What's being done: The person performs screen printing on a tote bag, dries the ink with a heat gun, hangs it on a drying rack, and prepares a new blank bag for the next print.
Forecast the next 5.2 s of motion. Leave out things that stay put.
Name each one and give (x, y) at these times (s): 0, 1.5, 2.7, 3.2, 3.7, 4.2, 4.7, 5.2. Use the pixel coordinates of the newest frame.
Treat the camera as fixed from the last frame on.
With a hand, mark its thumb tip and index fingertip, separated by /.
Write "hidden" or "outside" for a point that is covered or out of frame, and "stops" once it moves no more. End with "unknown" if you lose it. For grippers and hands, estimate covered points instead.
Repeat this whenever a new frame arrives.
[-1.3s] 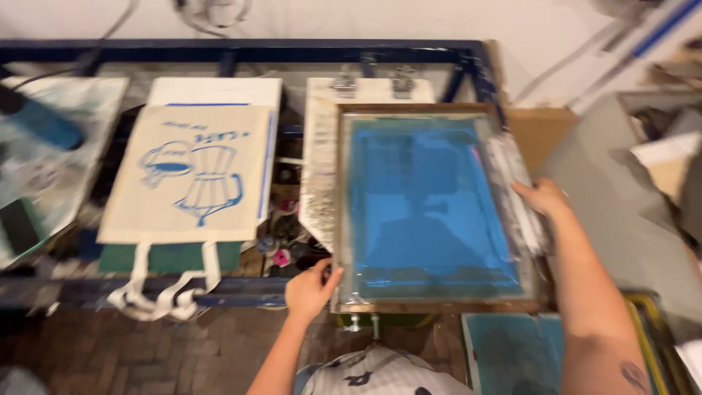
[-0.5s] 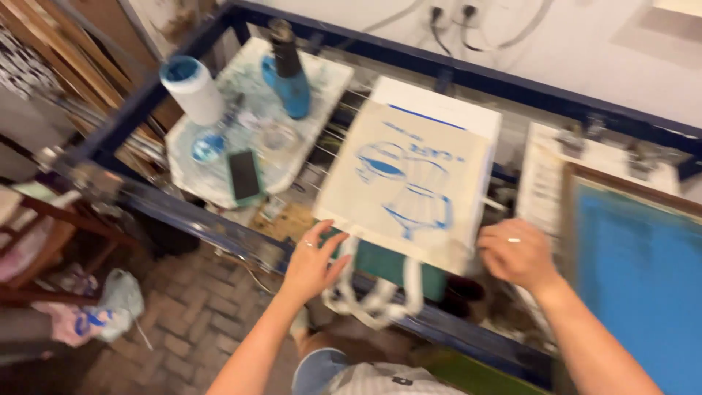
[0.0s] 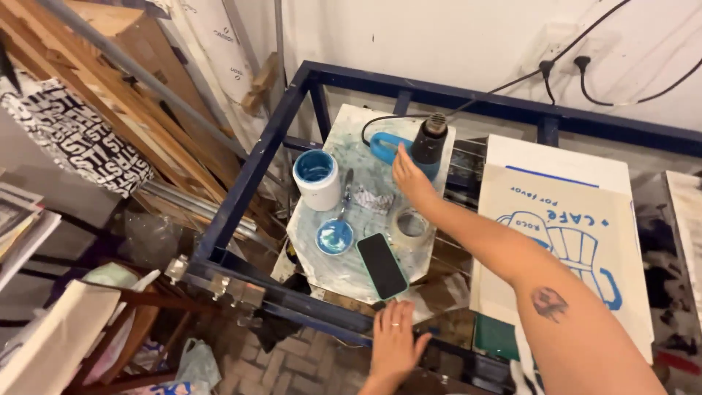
blue heat gun: (422, 148) (663, 180) (608, 180) (609, 187) (615, 191) (623, 191) (622, 203) (670, 239)
left hand: (431, 333)/(411, 303) (442, 347)/(423, 326) (444, 338)/(421, 336) (446, 337)/(428, 338) (453, 338)/(430, 340) (456, 338)/(433, 341) (447, 336)/(428, 338) (444, 336)/(424, 333)
right hand: (419, 193)/(393, 168) (643, 215)/(654, 169) (602, 211)/(610, 162) (588, 219)/(601, 176) (581, 222)/(627, 171) (591, 224)/(641, 169) (591, 233)/(612, 191) (656, 277)/(687, 215)

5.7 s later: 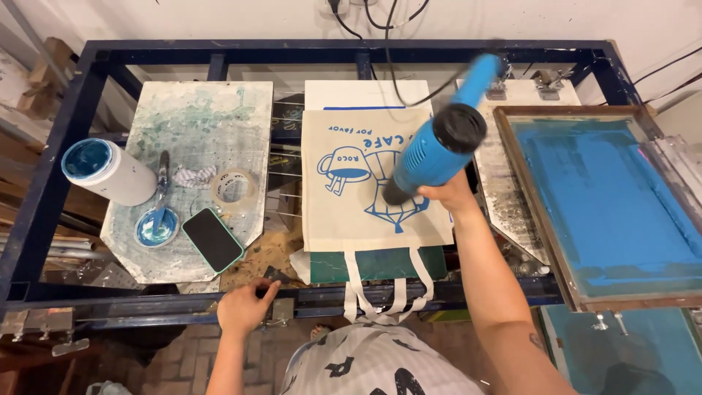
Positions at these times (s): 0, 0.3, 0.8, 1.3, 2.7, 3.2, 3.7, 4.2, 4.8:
blue heat gun: (439, 151) (442, 146) (450, 125) (450, 133) (372, 61) (402, 64) (423, 64) (367, 81) (400, 92)
right hand: (418, 186)/(422, 140) (416, 178)/(427, 131) (432, 159)/(465, 106) (432, 168)/(442, 122) (358, 93)/(385, 60) (378, 92)/(404, 54) (399, 95)/(433, 62) (349, 115)/(389, 79) (374, 133)/(417, 93)

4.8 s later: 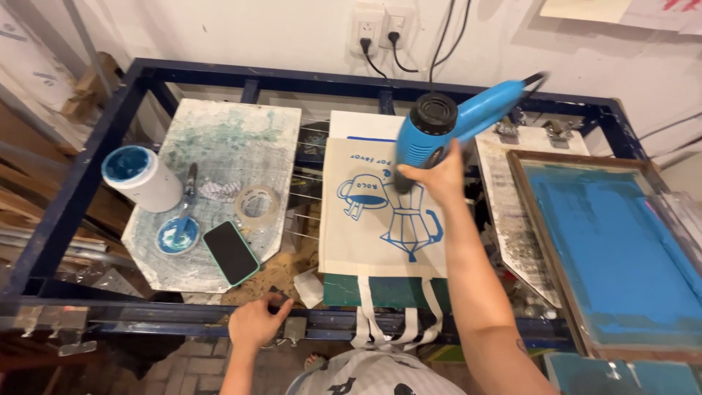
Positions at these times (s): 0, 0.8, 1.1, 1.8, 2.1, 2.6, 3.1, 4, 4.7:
blue heat gun: (428, 132) (474, 183) (341, 134) (255, 128) (254, 136) stops
cream tote bag with blue coffee print: (388, 208) (388, 208) (388, 208) (388, 208) (388, 208) (388, 208) (394, 211) (388, 202) (405, 212)
green ink-stained board: (386, 292) (386, 292) (386, 292) (386, 292) (386, 292) (386, 292) (386, 292) (426, 285) (427, 272)
left hand: (292, 300)/(280, 304) (291, 301)/(279, 303) (295, 303)/(282, 303) (269, 307)/(285, 297) (278, 327)/(292, 314) (374, 295)/(387, 295) (376, 255)/(378, 257) (367, 322)/(404, 321) (417, 126)/(417, 130)
right hand: (400, 167)/(442, 134) (452, 215)/(492, 167) (346, 181)/(355, 116) (254, 161)/(243, 146) (239, 201)/(203, 166) (437, 313)/(454, 311) (425, 304)/(430, 305) (434, 296)/(464, 310) (448, 308)/(451, 299)

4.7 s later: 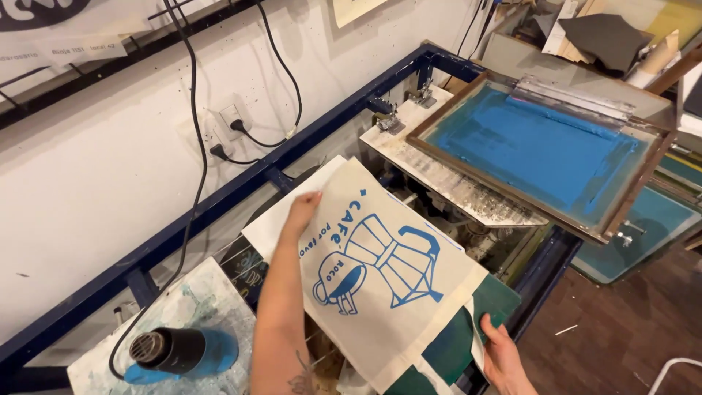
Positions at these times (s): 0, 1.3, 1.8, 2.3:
cream tote bag with blue coffee print: (378, 269) hidden hidden outside
green ink-stained board: (466, 329) (492, 355) (495, 367) (495, 367)
right hand: (485, 314)/(476, 301) (540, 342)/(535, 332) (615, 347)/(617, 333) outside

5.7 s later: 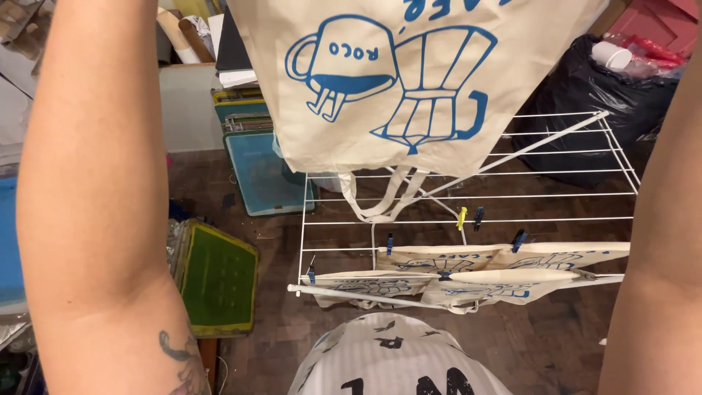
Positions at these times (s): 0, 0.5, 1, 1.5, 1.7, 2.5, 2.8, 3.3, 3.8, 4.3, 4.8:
cream tote bag with blue coffee print: hidden hidden (395, 101) (384, 167) (383, 175) (388, 163) (382, 164) (369, 165) (376, 213) (372, 235) (371, 241)

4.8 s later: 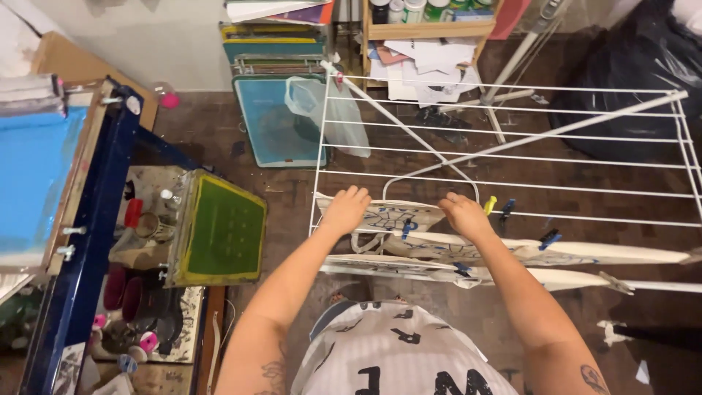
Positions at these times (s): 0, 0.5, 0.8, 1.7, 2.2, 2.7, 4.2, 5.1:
cream tote bag with blue coffee print: (389, 216) (390, 213) (396, 216) (399, 214) (399, 214) (390, 214) (408, 207) hidden
dark blue clothespin: (507, 210) (507, 210) (499, 205) (475, 192) (456, 208) (462, 200) (462, 200) hidden
yellow clothespin: (489, 205) (489, 205) (489, 205) (489, 205) (489, 205) (492, 208) (330, 177) hidden
left hand: (365, 209)/(368, 202) (378, 206)/(380, 205) (378, 208)/(393, 201) (379, 207)/(394, 201) (378, 208)/(393, 201) (358, 201)/(361, 202) (367, 206)/(364, 207) outside
right hand: (442, 209)/(442, 207) (443, 212)/(437, 208) (468, 195)/(473, 186) (475, 183)/(479, 173) (451, 209)/(451, 199) (488, 201)/(486, 195) (322, 185)/(329, 176) outside

